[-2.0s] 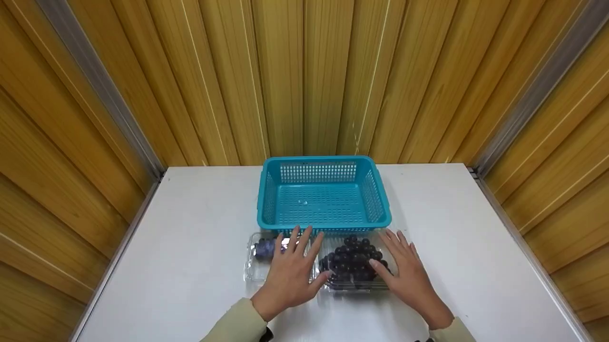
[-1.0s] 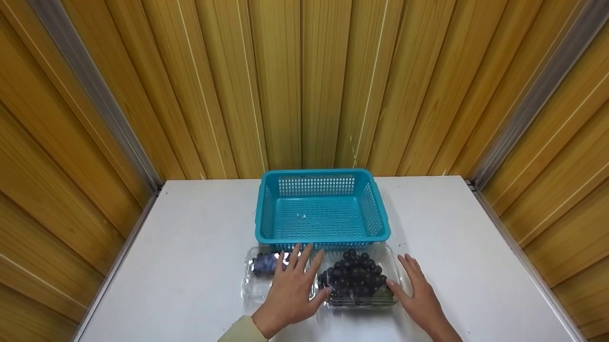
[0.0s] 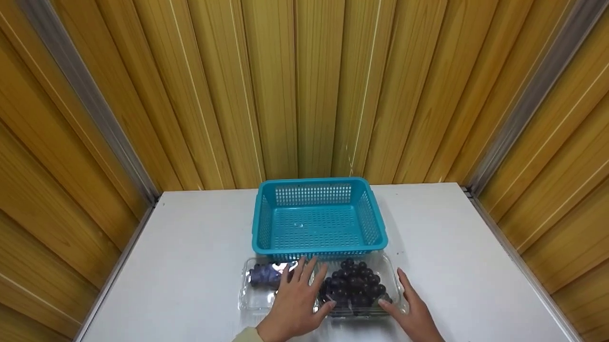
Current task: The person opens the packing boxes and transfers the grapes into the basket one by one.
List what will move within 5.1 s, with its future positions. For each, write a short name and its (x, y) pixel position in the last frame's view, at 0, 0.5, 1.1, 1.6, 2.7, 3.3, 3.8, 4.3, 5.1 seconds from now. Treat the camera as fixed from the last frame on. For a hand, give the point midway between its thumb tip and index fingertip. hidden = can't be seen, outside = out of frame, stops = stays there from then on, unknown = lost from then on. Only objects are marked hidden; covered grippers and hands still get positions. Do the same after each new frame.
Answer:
left hand: (336, 286) (340, 285) (347, 286) (350, 292) unknown

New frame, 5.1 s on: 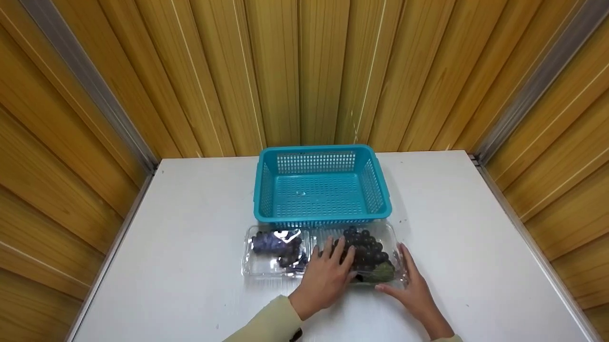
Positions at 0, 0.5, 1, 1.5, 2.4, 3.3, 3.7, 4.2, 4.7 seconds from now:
left hand: (360, 262) (361, 262) (361, 261) (362, 261) (363, 256) (360, 251) (360, 245) (361, 238) (370, 248)

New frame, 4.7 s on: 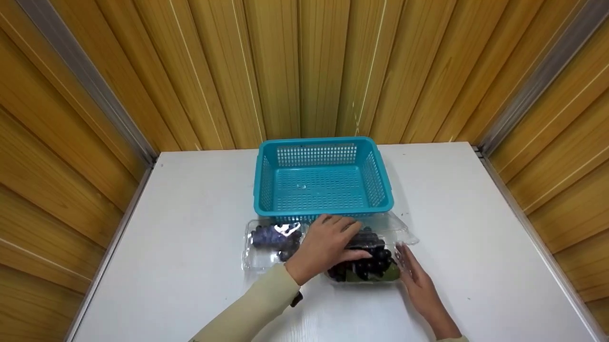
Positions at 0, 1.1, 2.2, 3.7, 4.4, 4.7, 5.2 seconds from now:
left hand: (371, 242) (373, 232) (370, 220) (369, 209) (371, 208) (373, 209) (379, 223)
right hand: (406, 258) (409, 260) (412, 266) (417, 275) (416, 271) (413, 266) (414, 263)

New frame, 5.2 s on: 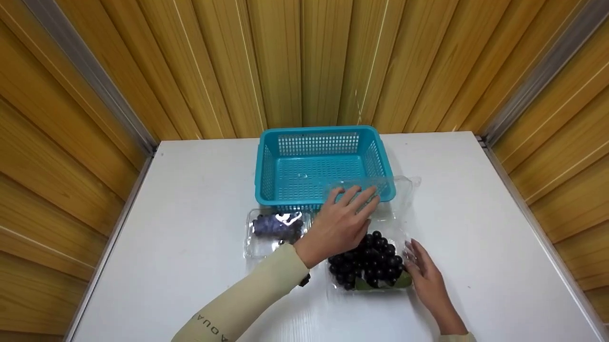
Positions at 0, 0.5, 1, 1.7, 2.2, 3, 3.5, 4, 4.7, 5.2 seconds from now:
left hand: (381, 212) (384, 226) (382, 237) (383, 253) (383, 260) (384, 265) (383, 263) (383, 265) (389, 268) (391, 267)

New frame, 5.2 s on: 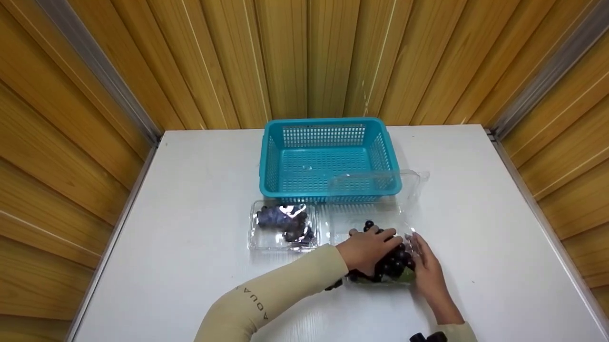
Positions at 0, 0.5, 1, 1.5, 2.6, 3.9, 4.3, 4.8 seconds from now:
large clear plastic clamshell box: (376, 231) (376, 231) (376, 231) (375, 230) (375, 232) (376, 246) stops
bunch of black grapes with green leaves: (377, 253) (378, 252) (377, 253) (373, 251) (374, 244) (378, 240) (378, 239) (380, 236)
left hand: (395, 261) (395, 259) (393, 254) (390, 250) (394, 242) (395, 233) (395, 232) (395, 228)
right hand: (421, 245) (420, 245) (420, 244) (420, 244) (417, 243) (425, 255) (429, 254) (438, 242)

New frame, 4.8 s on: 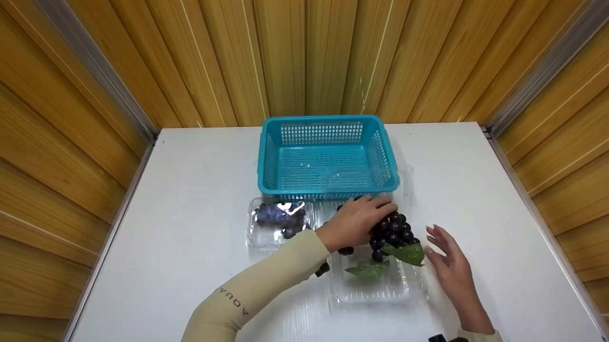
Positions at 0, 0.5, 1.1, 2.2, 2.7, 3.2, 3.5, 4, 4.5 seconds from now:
bunch of black grapes with green leaves: (378, 232) (376, 229) (370, 225) (350, 211) (338, 200) (328, 191) (323, 184) (315, 173) (312, 164)
left hand: (392, 224) (389, 219) (381, 214) (356, 197) (342, 188) (331, 178) (326, 173) (318, 161) (313, 152)
right hand: (435, 238) (428, 222) (419, 217) (406, 218) (404, 221) (399, 224) (397, 224) (396, 227) (396, 229)

